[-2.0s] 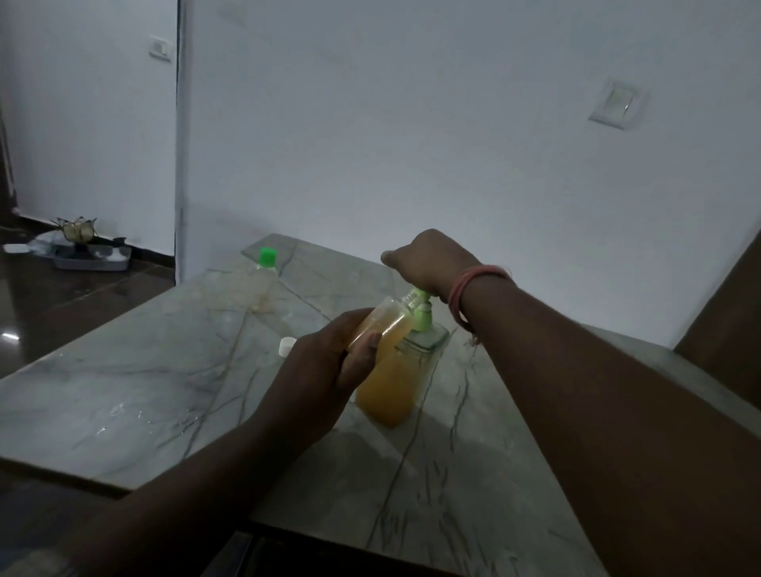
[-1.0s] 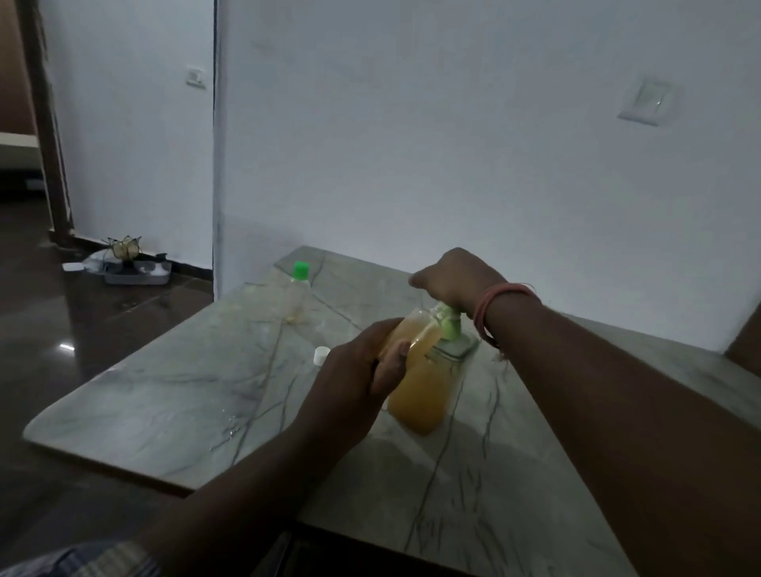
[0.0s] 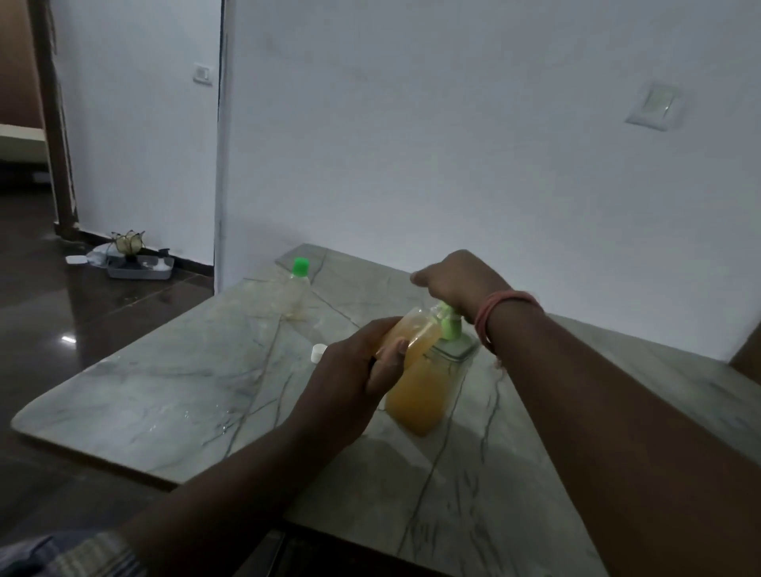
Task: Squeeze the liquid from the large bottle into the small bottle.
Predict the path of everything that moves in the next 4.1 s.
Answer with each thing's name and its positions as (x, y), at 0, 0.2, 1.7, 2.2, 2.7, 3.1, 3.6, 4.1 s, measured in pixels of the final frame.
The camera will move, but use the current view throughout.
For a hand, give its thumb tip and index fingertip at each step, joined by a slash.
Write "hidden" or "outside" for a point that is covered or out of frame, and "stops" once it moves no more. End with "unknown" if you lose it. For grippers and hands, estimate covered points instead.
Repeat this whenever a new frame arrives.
right hand: (417, 272)/(433, 285) (415, 272)/(432, 285) (432, 265)/(439, 279) (425, 266)/(437, 281) (422, 272)/(434, 284) (417, 274)/(427, 288) (416, 272)/(431, 284) (411, 252)/(435, 275)

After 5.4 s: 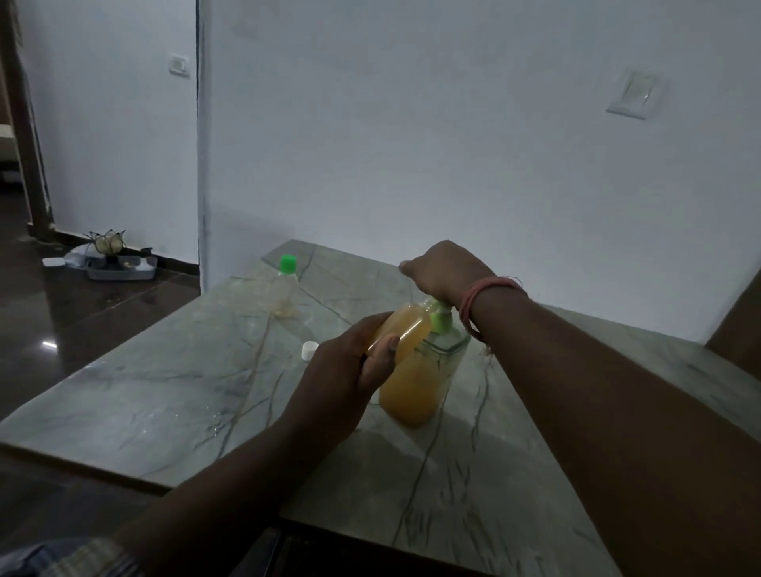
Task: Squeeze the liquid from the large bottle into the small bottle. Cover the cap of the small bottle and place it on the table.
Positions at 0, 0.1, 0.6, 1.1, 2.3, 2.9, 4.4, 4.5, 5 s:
small clear bottle (white-cap type): (400, 337) (399, 336) (400, 333) (319, 356) (262, 337) (284, 341) (284, 349) (283, 348) (302, 332)
white bottle cap: (309, 350) (309, 350) (309, 350) hidden (311, 295) (296, 308) (292, 313) (291, 312) (307, 299)
left hand: (398, 335)/(400, 317) (398, 333)/(398, 316) (413, 344)/(401, 314) (334, 369)/(324, 343) (277, 344)/(254, 316) (295, 362)/(276, 325) (298, 366)/(286, 334) (296, 366)/(284, 334) (294, 378)/(273, 320)
right hand: (411, 266)/(425, 282) (406, 264)/(422, 280) (418, 245)/(431, 270) (379, 196)/(386, 256) (304, 299)/(311, 284) (302, 310)/(285, 288) (289, 316)/(288, 302) (287, 317)/(289, 300) (291, 323)/(306, 312)

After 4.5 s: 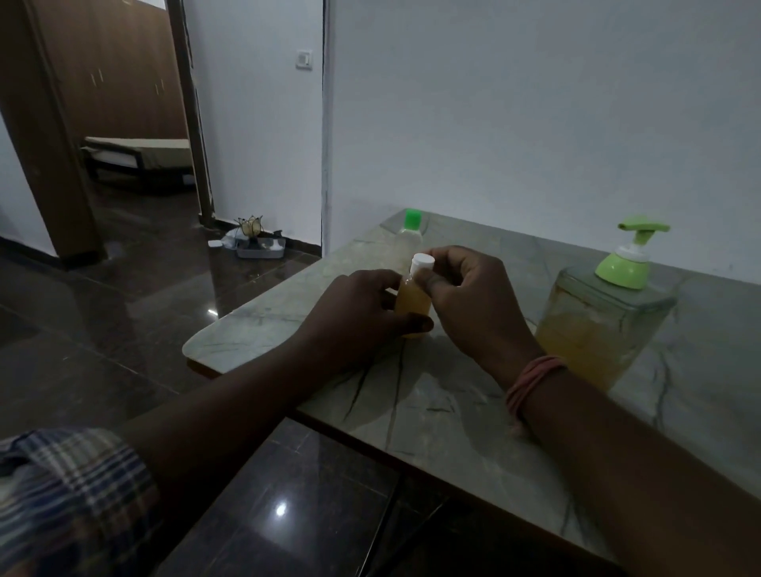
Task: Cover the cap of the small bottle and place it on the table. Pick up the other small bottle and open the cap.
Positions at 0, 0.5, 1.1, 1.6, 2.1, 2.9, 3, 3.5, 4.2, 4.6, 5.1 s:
small clear bottle (white-cap type): (413, 302) (430, 288) (473, 265) (479, 262) stops
white bottle cap: (422, 264) (437, 252) (483, 237) stops
small clear bottle (green-cap type): (408, 242) (408, 242) (408, 242) (407, 259) (406, 284) (397, 303) (397, 305) (400, 298) (393, 284) (402, 283) (544, 291)
green bottle cap: (413, 219) (413, 219) (413, 219) (401, 219) (419, 238) (421, 273) (413, 277) (434, 265) (447, 308) stops
left hand: (429, 320)/(414, 288) (427, 332)/(401, 273) (394, 291)/(382, 274) (372, 304)/(364, 264) (428, 286)/(427, 292) (412, 314)/(417, 316) (402, 310)/(414, 317) (410, 315)/(422, 315) (411, 298)/(421, 279) (427, 298)/(428, 271) (578, 304)/(580, 271)
right hand: (420, 266)/(421, 250) (421, 276)/(436, 266) (460, 258)/(495, 244) (391, 224)/(386, 215) (377, 234)/(419, 255) (411, 276)/(397, 277) (422, 288)/(395, 267) (445, 273)/(427, 259) (430, 316)/(455, 286) (525, 115)/(527, 144) (607, 189)/(603, 242)

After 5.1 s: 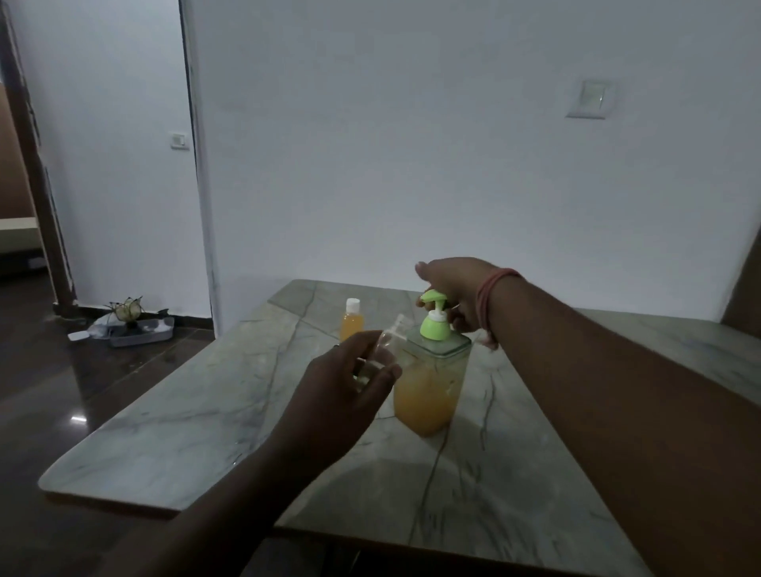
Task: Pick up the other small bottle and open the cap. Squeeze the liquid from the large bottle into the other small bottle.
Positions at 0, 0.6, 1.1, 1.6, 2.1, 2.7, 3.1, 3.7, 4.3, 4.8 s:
small clear bottle (green-cap type): (380, 353) (389, 328) (393, 338) (390, 333) (386, 334) (387, 335) (379, 330) (385, 329) stops
left hand: (397, 362)/(396, 337) (408, 331)/(406, 321) (400, 351)/(401, 335) (387, 334)/(405, 329) (395, 340)/(400, 333) (393, 340)/(399, 335) (388, 328)/(386, 319) (383, 335)/(403, 327) stops
right hand: (417, 269)/(420, 308) (409, 277)/(420, 298) (413, 282)/(415, 308) (415, 283)/(420, 306) (398, 265)/(411, 292) (399, 268)/(405, 291) (396, 271)/(407, 298) (402, 250)/(411, 301) (410, 270)/(410, 292) (393, 263)/(405, 286)

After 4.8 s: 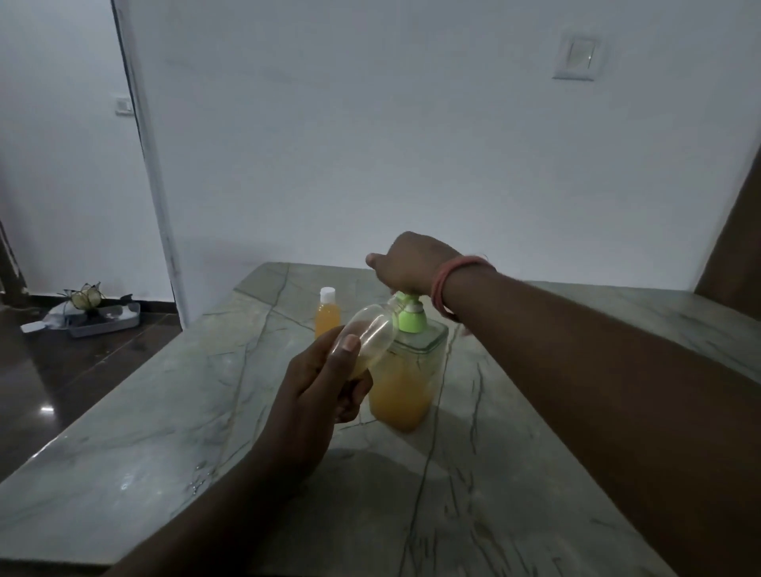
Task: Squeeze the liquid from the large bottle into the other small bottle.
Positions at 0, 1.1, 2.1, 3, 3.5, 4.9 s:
right hand: (370, 249)/(385, 273) (373, 251)/(389, 277) (374, 266)/(387, 283) (382, 260)/(389, 281) (382, 271)/(388, 287) (379, 265)/(387, 280)

